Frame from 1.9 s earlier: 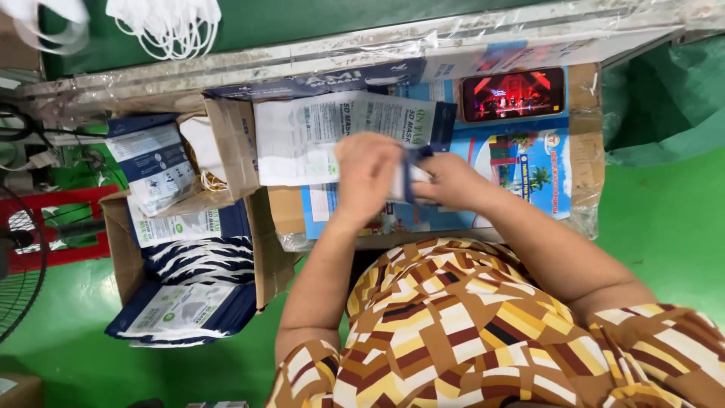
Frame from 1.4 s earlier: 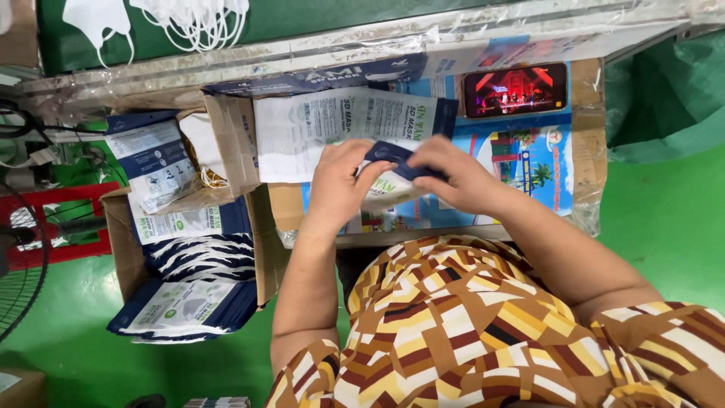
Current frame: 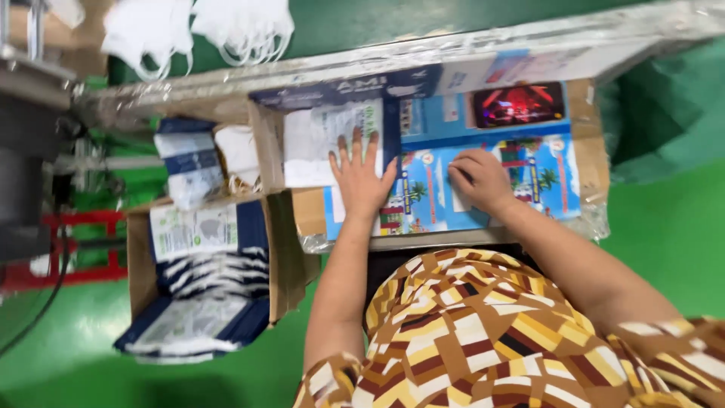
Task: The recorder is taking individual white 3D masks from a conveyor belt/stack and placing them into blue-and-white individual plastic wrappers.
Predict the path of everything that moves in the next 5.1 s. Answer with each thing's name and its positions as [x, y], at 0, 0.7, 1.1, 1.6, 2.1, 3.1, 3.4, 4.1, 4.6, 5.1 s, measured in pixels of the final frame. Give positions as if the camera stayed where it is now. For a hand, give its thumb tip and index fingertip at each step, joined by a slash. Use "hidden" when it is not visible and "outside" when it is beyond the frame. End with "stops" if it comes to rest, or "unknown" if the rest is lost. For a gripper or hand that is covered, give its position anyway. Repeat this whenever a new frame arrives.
blue-and-white mask pouch: [349, 136] [349, 136] [349, 136] [349, 136] [349, 136] [349, 136] [349, 136] [349, 136] [349, 136] [324, 146]
stack of white masks: [244, 25] [244, 25] [244, 25] [244, 25] [244, 25] [244, 25] [244, 25] [414, 126] [426, 160] [506, 197]
left hand: [394, 161]/[374, 132] [402, 156]/[381, 128] [402, 156]/[381, 129] [401, 155]/[381, 129] [396, 156]/[375, 127] [389, 157]/[367, 130] [349, 106]/[317, 77] [399, 140]/[398, 120] [420, 186]/[412, 127] [380, 152]/[371, 129]
right hand: [452, 172]/[453, 168] [459, 165]/[461, 161] [458, 167]/[461, 163] [456, 166]/[459, 162] [452, 167]/[455, 162] [446, 166]/[449, 161] [446, 167]/[448, 161] [446, 146]/[451, 91] [417, 190]/[436, 136] [504, 184]/[485, 181]

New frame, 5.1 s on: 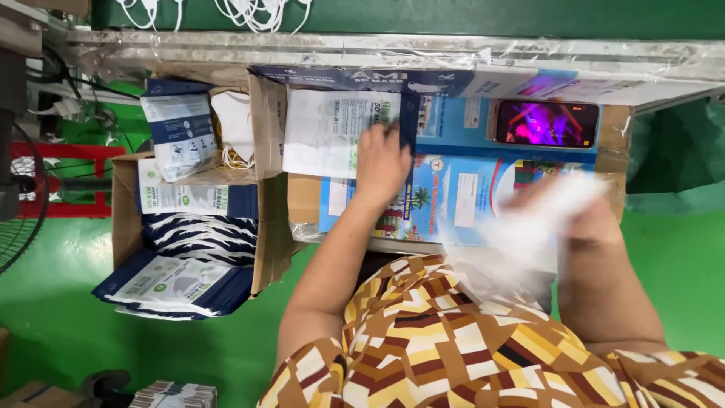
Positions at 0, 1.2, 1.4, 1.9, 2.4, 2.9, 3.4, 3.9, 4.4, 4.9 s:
blue-and-white mask pouch: [349, 134] [394, 148] [410, 173] [415, 197] [419, 193] [423, 196] [592, 28] hidden hidden hidden
blue-and-white mask pouch: hidden hidden [354, 135] [354, 135] [354, 135] [354, 135] [354, 135] [354, 135] [354, 135] [369, 142]
stack of white masks: [532, 221] [468, 163] [463, 167] hidden hidden hidden hidden hidden hidden hidden
stack of white masks: [261, 11] [261, 11] [261, 11] [261, 11] [261, 11] [261, 11] outside [458, 122] [451, 171] [495, 153]
left hand: [405, 149]/[400, 124] [437, 177]/[426, 178] [428, 160]/[418, 143] [423, 162]/[419, 161] [418, 165]/[412, 160] [426, 169]/[427, 166] [340, 21]/outside [409, 137]/[414, 124] [427, 185]/[445, 136] [422, 168]/[407, 161]
right hand: [532, 206]/[512, 199] [453, 164]/[457, 156] [451, 188]/[444, 177] [441, 195]/[442, 178] [451, 184]/[451, 178] [439, 183]/[442, 176] [548, 121]/[524, 119] [470, 152]/[480, 104] [431, 188]/[432, 165] [487, 173]/[486, 150]

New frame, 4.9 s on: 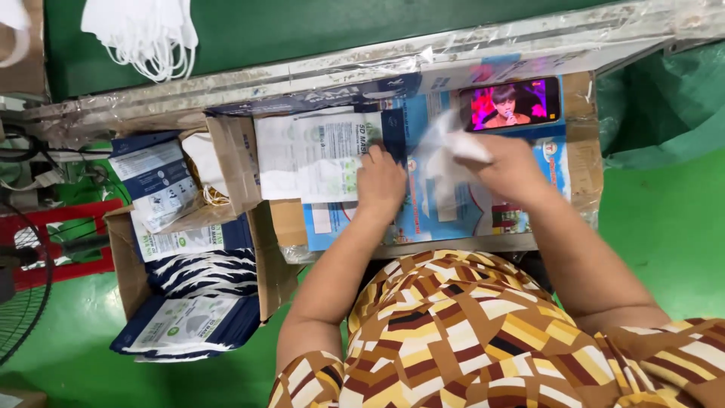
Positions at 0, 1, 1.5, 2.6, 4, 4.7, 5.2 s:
blue-and-white mask pouch: [340, 153] [347, 146] [361, 165] [389, 202] hidden hidden hidden
blue-and-white mask pouch: hidden hidden [368, 130] [368, 130] [368, 130] [368, 130] [348, 140]
stack of white masks: [455, 147] [405, 174] [417, 157] hidden hidden hidden hidden
stack of white masks: [142, 29] [142, 29] [142, 29] [142, 29] [330, 37] [430, 167] [449, 173]
left hand: [402, 166]/[385, 162] [392, 167]/[380, 161] [405, 173]/[400, 174] [382, 170]/[382, 164] [312, 64]/[306, 46] [417, 179]/[424, 125] [384, 154]/[380, 133]
right hand: [461, 163]/[455, 140] [411, 188]/[409, 145] [412, 184]/[405, 180] [424, 182]/[418, 174] [456, 128]/[468, 76] [413, 187]/[415, 147] [453, 172]/[447, 157]

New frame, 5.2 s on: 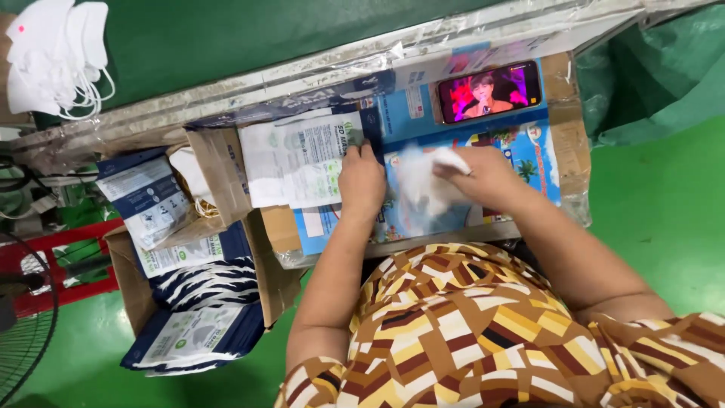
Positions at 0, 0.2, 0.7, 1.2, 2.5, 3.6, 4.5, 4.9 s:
blue-and-white mask pouch: [317, 156] [318, 155] [342, 151] [372, 172] [403, 87] hidden hidden hidden
stack of white masks: [431, 176] [418, 165] [398, 182] [415, 154] hidden hidden hidden hidden
stack of white masks: [57, 59] [57, 59] [57, 59] [57, 59] [57, 59] [389, 172] [411, 159] [429, 143]
left hand: [371, 160]/[365, 140] [381, 161]/[375, 145] [389, 165]/[381, 165] [385, 162]/[383, 159] [269, 97]/[248, 83] [386, 192]/[345, 125] [378, 174]/[378, 132] [374, 159]/[367, 150]
right hand: [438, 173]/[431, 159] [436, 184]/[415, 154] [407, 187]/[411, 151] [413, 184]/[407, 173] [462, 133]/[457, 138] [415, 186]/[423, 136] [430, 173]/[427, 163] [451, 151]/[449, 135]

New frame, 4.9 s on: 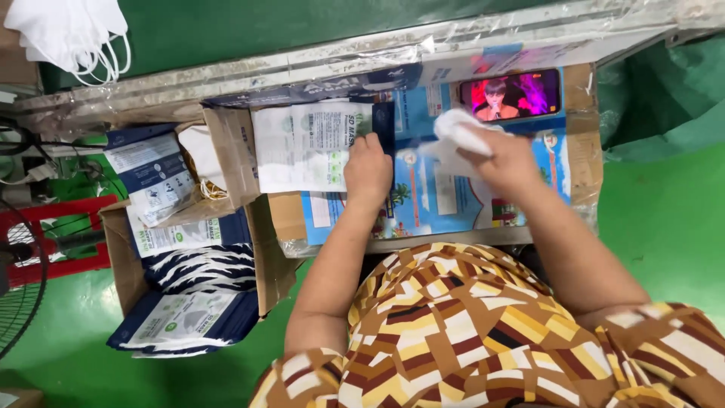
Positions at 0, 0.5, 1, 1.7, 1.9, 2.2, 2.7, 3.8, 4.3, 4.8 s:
blue-and-white mask pouch: [323, 145] [339, 146] [403, 225] [396, 190] [407, 201] [390, 187] [431, 80] hidden hidden hidden
stack of white masks: [459, 138] [405, 169] [410, 208] hidden hidden hidden hidden hidden hidden hidden
stack of white masks: [68, 32] [68, 32] [68, 32] [68, 32] [68, 32] [68, 32] [68, 32] [437, 150] [439, 160] [469, 145]
left hand: [384, 154]/[378, 144] [383, 162]/[376, 166] [412, 172]/[412, 169] [386, 151]/[381, 156] [409, 176]/[399, 176] [374, 160]/[369, 161] [318, 94]/[303, 78] [411, 193]/[412, 129] [408, 193]/[421, 146] [388, 148]/[380, 130]
right hand: [464, 152]/[464, 136] [413, 165]/[416, 152] [417, 213]/[404, 200] [414, 197]/[413, 190] [419, 182]/[414, 165] [436, 179]/[432, 171] [477, 128]/[470, 129] [420, 194]/[443, 126] [419, 185]/[421, 145] [466, 156]/[466, 138]

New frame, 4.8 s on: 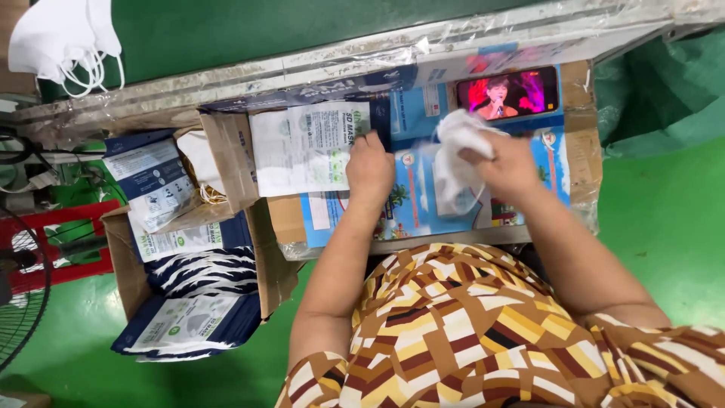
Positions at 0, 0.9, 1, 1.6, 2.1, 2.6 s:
blue-and-white mask pouch: [317, 147] [384, 171] [395, 189] [395, 197] [518, 31] outside
stack of white masks: [459, 156] [426, 157] [419, 178] hidden hidden hidden
left hand: [384, 150]/[376, 132] [386, 152]/[374, 130] [399, 157]/[396, 154] [399, 166]/[396, 165] [343, 140]/[332, 126] [362, 152]/[341, 122]
right hand: [463, 158]/[462, 139] [415, 182]/[407, 176] [416, 200]/[410, 195] [418, 176]/[414, 170] [482, 112]/[477, 102] [422, 175]/[418, 166]

